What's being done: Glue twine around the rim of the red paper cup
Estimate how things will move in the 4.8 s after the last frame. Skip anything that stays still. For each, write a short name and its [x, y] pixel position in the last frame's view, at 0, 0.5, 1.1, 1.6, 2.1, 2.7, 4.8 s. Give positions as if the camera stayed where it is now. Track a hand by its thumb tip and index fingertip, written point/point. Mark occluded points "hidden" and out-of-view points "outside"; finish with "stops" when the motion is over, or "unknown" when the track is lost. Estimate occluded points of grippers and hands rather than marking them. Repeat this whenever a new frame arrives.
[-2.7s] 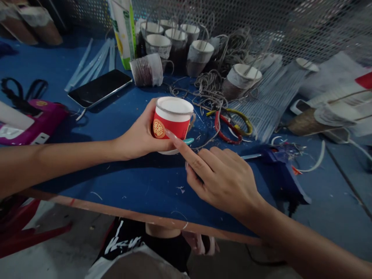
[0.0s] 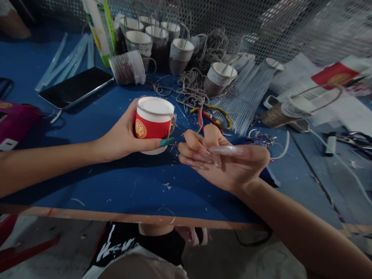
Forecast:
piece of twine: [175, 122] [175, 121] [176, 121] [175, 121] [175, 123] [174, 129] [154, 118]
blue hot glue gun: [264, 169] [264, 169] [264, 169] [264, 169] [264, 169] [264, 169] [285, 143]
left hand: [166, 143]/[164, 115] [165, 143]/[163, 114] [165, 144]/[161, 112] [164, 144]/[160, 111] [164, 145]/[160, 111] [164, 150]/[164, 114] [157, 135]/[162, 109]
right hand: [218, 154]/[223, 154] [213, 158]/[220, 151] [233, 145]/[224, 153] [242, 139]/[224, 152] [232, 136]/[226, 150] [233, 131]/[224, 149] [268, 151]/[257, 151]

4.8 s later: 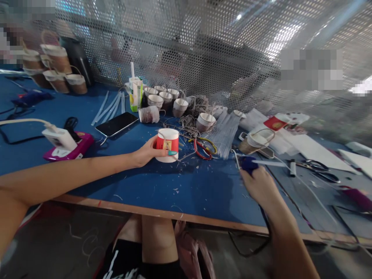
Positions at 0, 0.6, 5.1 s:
blue hot glue gun: [248, 164] [223, 140] hidden
right hand: [241, 169]/[235, 170] [203, 139]/[210, 152] unknown

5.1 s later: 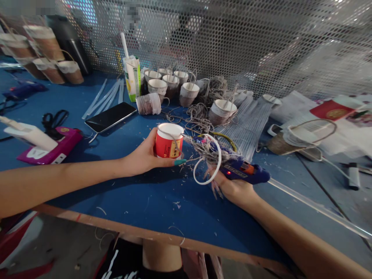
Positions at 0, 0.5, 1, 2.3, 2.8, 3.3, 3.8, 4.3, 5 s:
red paper cup: [169, 142] [169, 142] [169, 142] [162, 133] [162, 134] stops
piece of twine: [176, 144] [176, 144] [176, 144] [172, 136] [172, 137] [170, 134] [171, 136] stops
blue hot glue gun: hidden hidden hidden [268, 162] [254, 180] stops
left hand: [177, 163]/[171, 136] [177, 162]/[171, 135] [177, 162]/[172, 134] [176, 150]/[166, 123] [176, 151]/[164, 127] [175, 152]/[163, 128] [177, 153]/[166, 131] stops

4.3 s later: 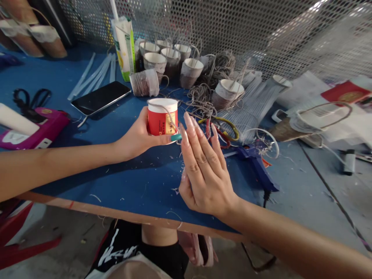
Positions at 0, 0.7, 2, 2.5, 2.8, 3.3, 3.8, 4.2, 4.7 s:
red paper cup: [162, 119] [163, 119] [163, 120] [163, 120] [163, 120] [169, 124] [170, 127] [170, 128] [171, 133]
piece of twine: [171, 119] [173, 121] [172, 124] [172, 123] [171, 123] [178, 134] [183, 137] [188, 134] [189, 135]
left hand: [178, 138]/[166, 113] [177, 139]/[165, 114] [179, 140]/[167, 115] [177, 141]/[166, 114] [177, 141]/[165, 115] [177, 151]/[165, 116] [177, 151]/[165, 118] [177, 152]/[170, 121] [177, 157]/[173, 123]
right hand: [188, 171]/[182, 133] [190, 181]/[182, 152] [224, 152]/[220, 166] [224, 152]/[221, 170] [226, 133]/[218, 152] [179, 156]/[200, 136] [191, 152]/[188, 162] [206, 139]/[205, 160] [208, 133]/[203, 150]

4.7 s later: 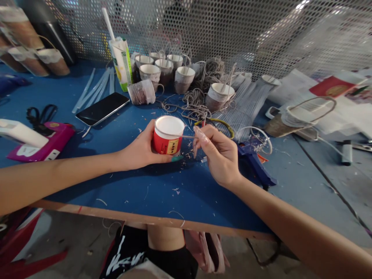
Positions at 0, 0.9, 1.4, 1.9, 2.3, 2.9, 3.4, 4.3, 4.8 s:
piece of twine: [185, 137] [183, 136] [181, 137] [184, 138] [185, 138] [186, 142] [184, 142] [185, 146] [190, 135]
left hand: [175, 159]/[169, 128] [174, 155]/[169, 125] [173, 151]/[165, 122] [174, 155]/[169, 121] [173, 159]/[171, 121] [173, 161]/[174, 117] [171, 163]/[174, 122] [172, 167]/[174, 129] [174, 162]/[171, 126]
right hand: [200, 135]/[198, 150] [199, 140]/[198, 152] [198, 147]/[195, 156] [201, 138]/[197, 149] [200, 137]/[199, 148] [197, 141]/[199, 149] [196, 145]/[196, 150] [196, 147]/[197, 152] [209, 131]/[210, 124]

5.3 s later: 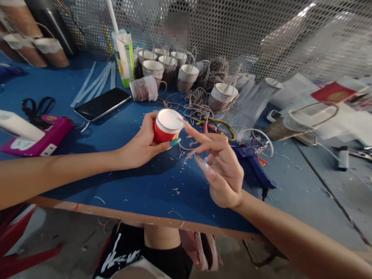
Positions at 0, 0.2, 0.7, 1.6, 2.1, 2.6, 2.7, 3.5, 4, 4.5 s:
red paper cup: [169, 128] [168, 128] [167, 128] [169, 136] [170, 158] [167, 159] [167, 159] [173, 151] [176, 152] [175, 152]
piece of twine: [183, 124] [180, 128] [182, 124] [189, 115] [197, 150] [197, 151] [197, 151] [199, 142] [200, 150] [200, 147]
left hand: [174, 144]/[165, 115] [173, 143]/[163, 115] [174, 143]/[165, 115] [171, 149]/[174, 119] [168, 164]/[184, 137] [164, 162]/[180, 135] [163, 162]/[181, 136] [172, 163]/[183, 133] [176, 171]/[178, 135] [175, 168]/[179, 134]

